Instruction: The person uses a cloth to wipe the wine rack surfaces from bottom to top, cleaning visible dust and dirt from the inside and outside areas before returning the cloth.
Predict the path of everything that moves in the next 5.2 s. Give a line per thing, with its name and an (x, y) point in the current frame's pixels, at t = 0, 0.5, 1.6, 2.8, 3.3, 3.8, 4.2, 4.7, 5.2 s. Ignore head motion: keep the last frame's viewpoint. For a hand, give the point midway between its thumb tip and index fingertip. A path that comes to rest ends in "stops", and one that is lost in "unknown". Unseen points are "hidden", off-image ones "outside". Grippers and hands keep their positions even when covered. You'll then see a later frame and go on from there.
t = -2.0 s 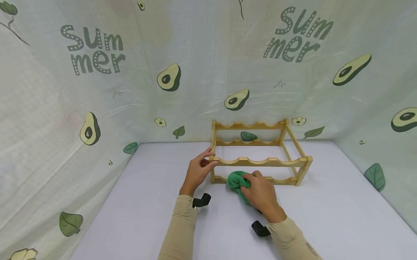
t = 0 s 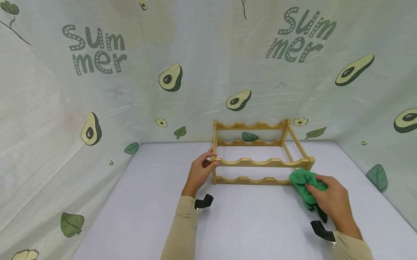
green cloth: (305, 185) (313, 178) (311, 185) (314, 179) (302, 175) (280, 175) (268, 175) (244, 173) (222, 175)
right hand: (316, 183) (326, 176) (321, 184) (326, 176) (313, 172) (290, 172) (276, 172) (249, 170) (225, 171)

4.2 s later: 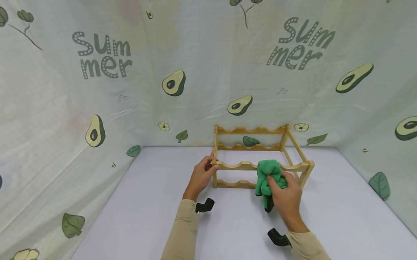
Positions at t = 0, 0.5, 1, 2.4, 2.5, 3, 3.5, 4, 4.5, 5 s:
green cloth: (268, 179) (244, 177) (223, 178) (263, 177) (268, 177) (284, 179) (299, 179) (296, 158) (263, 151) (245, 154)
wooden wine rack: (259, 157) (258, 157) (260, 159) (260, 159) (260, 159) (259, 160) (259, 160) (260, 165) (264, 168) (264, 170)
left hand: (220, 164) (220, 164) (218, 163) (223, 166) (223, 166) (222, 167) (222, 168) (222, 172) (222, 176) (224, 180)
right hand: (275, 176) (249, 174) (226, 175) (272, 177) (278, 177) (296, 178) (312, 177) (304, 153) (265, 148) (247, 153)

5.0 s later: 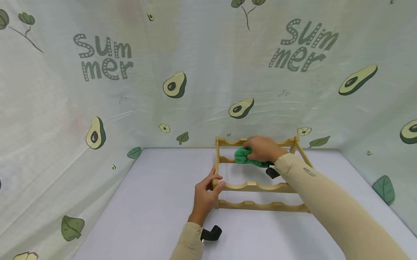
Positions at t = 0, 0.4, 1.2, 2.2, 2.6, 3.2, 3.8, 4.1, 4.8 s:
green cloth: (246, 157) (236, 161) (227, 166) (232, 167) (243, 167) (260, 168) (278, 168) (278, 166) (265, 165)
right hand: (249, 156) (237, 161) (226, 164) (234, 165) (244, 166) (259, 166) (284, 166) (285, 164) (270, 164)

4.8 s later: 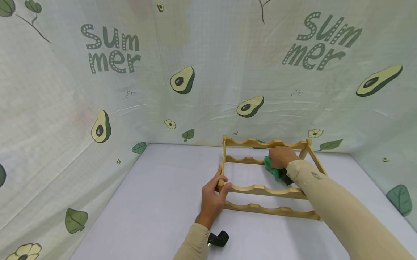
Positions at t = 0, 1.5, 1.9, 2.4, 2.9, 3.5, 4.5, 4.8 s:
green cloth: (273, 167) (235, 165) (237, 161) (234, 152) (244, 149) (264, 149) (293, 149) (291, 150)
right hand: (278, 165) (234, 163) (239, 158) (238, 149) (249, 145) (270, 144) (301, 146) (302, 147)

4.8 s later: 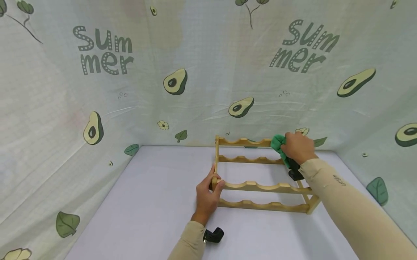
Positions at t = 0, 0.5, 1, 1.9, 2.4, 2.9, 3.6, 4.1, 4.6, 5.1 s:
green cloth: (280, 147) (274, 150) (260, 149) (240, 148) (230, 148) (226, 148) (255, 132) (303, 141) (344, 166) (352, 202)
wooden wine rack: (266, 173) (266, 174) (264, 172) (264, 172) (265, 172) (264, 172) (264, 170) (263, 169) (261, 167) (259, 165)
left hand: (223, 183) (223, 183) (222, 184) (223, 182) (223, 184) (223, 182) (222, 178) (221, 177) (222, 176) (221, 173)
right hand: (290, 145) (282, 149) (266, 149) (245, 146) (236, 145) (228, 144) (262, 125) (315, 131) (360, 161) (371, 192)

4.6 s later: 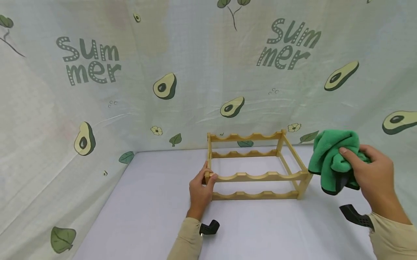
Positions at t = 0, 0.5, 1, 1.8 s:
green cloth: (334, 159) (345, 193) (337, 197) hidden
right hand: (349, 153) (362, 183) (351, 192) unknown

